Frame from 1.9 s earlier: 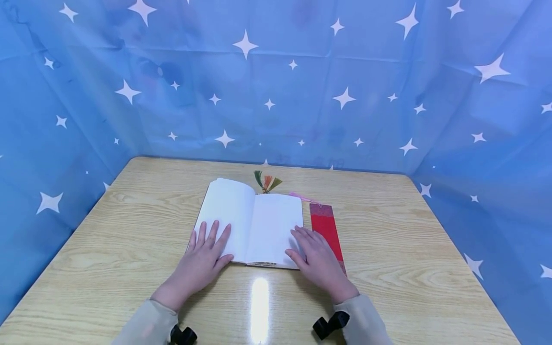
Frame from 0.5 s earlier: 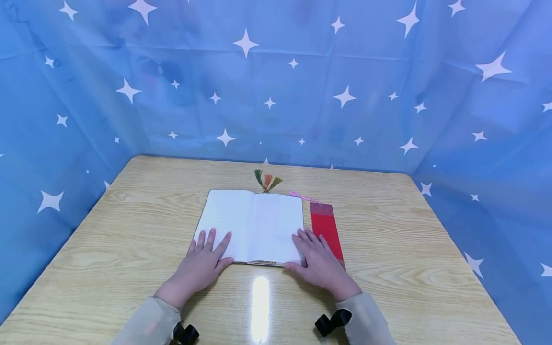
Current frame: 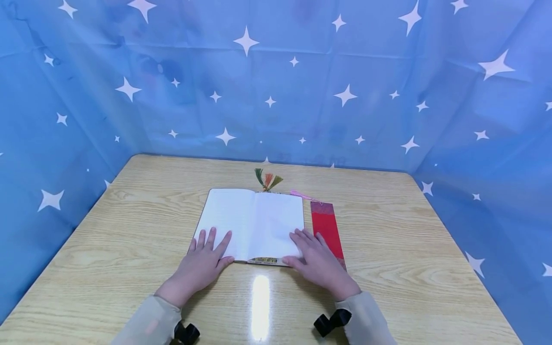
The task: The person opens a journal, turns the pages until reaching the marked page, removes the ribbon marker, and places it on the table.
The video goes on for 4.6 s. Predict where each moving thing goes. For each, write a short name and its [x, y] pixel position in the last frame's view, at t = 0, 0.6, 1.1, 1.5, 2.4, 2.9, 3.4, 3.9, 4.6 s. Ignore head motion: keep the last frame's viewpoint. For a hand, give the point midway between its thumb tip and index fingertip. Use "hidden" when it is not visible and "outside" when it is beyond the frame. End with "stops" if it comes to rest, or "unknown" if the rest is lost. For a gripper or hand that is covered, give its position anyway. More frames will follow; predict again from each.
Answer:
left hand: [238, 245] [239, 245] [242, 245] [245, 246] [250, 239] [241, 233] [236, 232] [238, 238] [236, 242]
right hand: [294, 247] [291, 244] [290, 241] [287, 241] [286, 241] [287, 239] [290, 238] [290, 238] [288, 230]

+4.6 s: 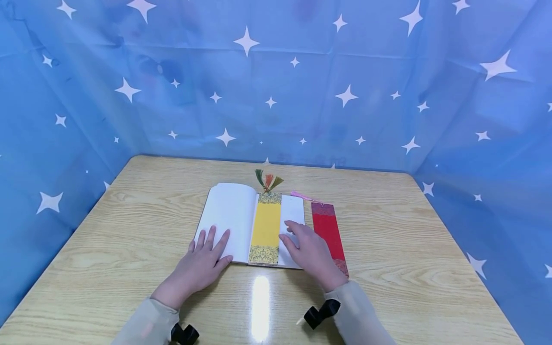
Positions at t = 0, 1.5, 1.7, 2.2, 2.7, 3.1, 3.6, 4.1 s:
yellow bookmark with green tassel: [267, 227] [266, 228] [266, 228] [267, 227] [273, 227] [276, 228] [282, 225] [291, 223]
right hand: [289, 232] [286, 226] [284, 226] [286, 226] [290, 223] [294, 222] [301, 221] [309, 219]

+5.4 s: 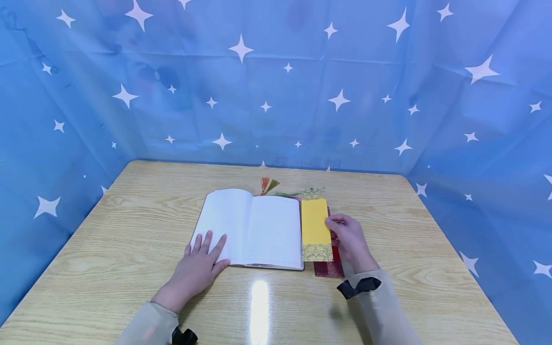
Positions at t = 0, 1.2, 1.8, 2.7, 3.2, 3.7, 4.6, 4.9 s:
yellow bookmark with green tassel: [316, 223] [343, 233] [347, 238] stops
right hand: [333, 220] [362, 229] [367, 234] [371, 236] [371, 232] [357, 227] [323, 235] [314, 239]

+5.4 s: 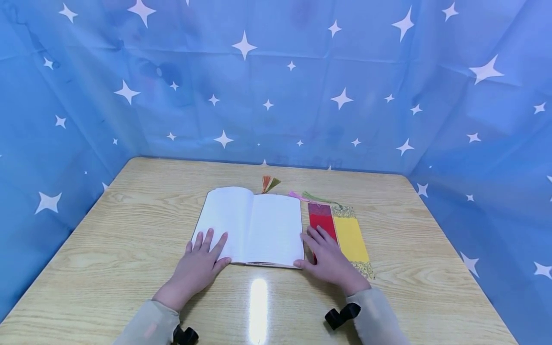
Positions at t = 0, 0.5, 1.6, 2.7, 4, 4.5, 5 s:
right hand: [305, 248] [301, 251] [291, 246] [293, 235] [295, 251] stops

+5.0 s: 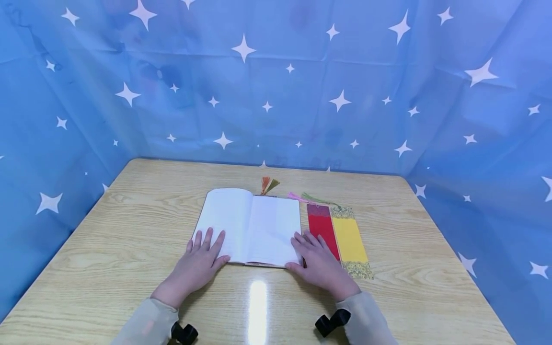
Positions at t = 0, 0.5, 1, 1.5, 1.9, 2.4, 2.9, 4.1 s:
left hand: [232, 245] [235, 246] [240, 245] [242, 245] [244, 243] [247, 239] [232, 232] [233, 243]
right hand: [295, 253] [293, 253] [286, 256] [282, 255] [283, 248] [287, 240] [288, 243] [288, 246]

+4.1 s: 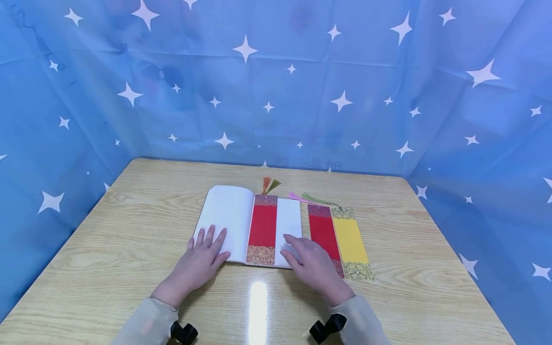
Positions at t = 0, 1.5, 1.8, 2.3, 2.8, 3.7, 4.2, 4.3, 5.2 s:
red bookmark with orange tassel: [263, 229] [263, 229] [263, 229] [263, 228] [263, 228] [263, 226] [267, 225] [267, 224] [279, 222]
right hand: [289, 246] [286, 227] [286, 225] [286, 230] [281, 231] [280, 229] [283, 225] [284, 224] [297, 223]

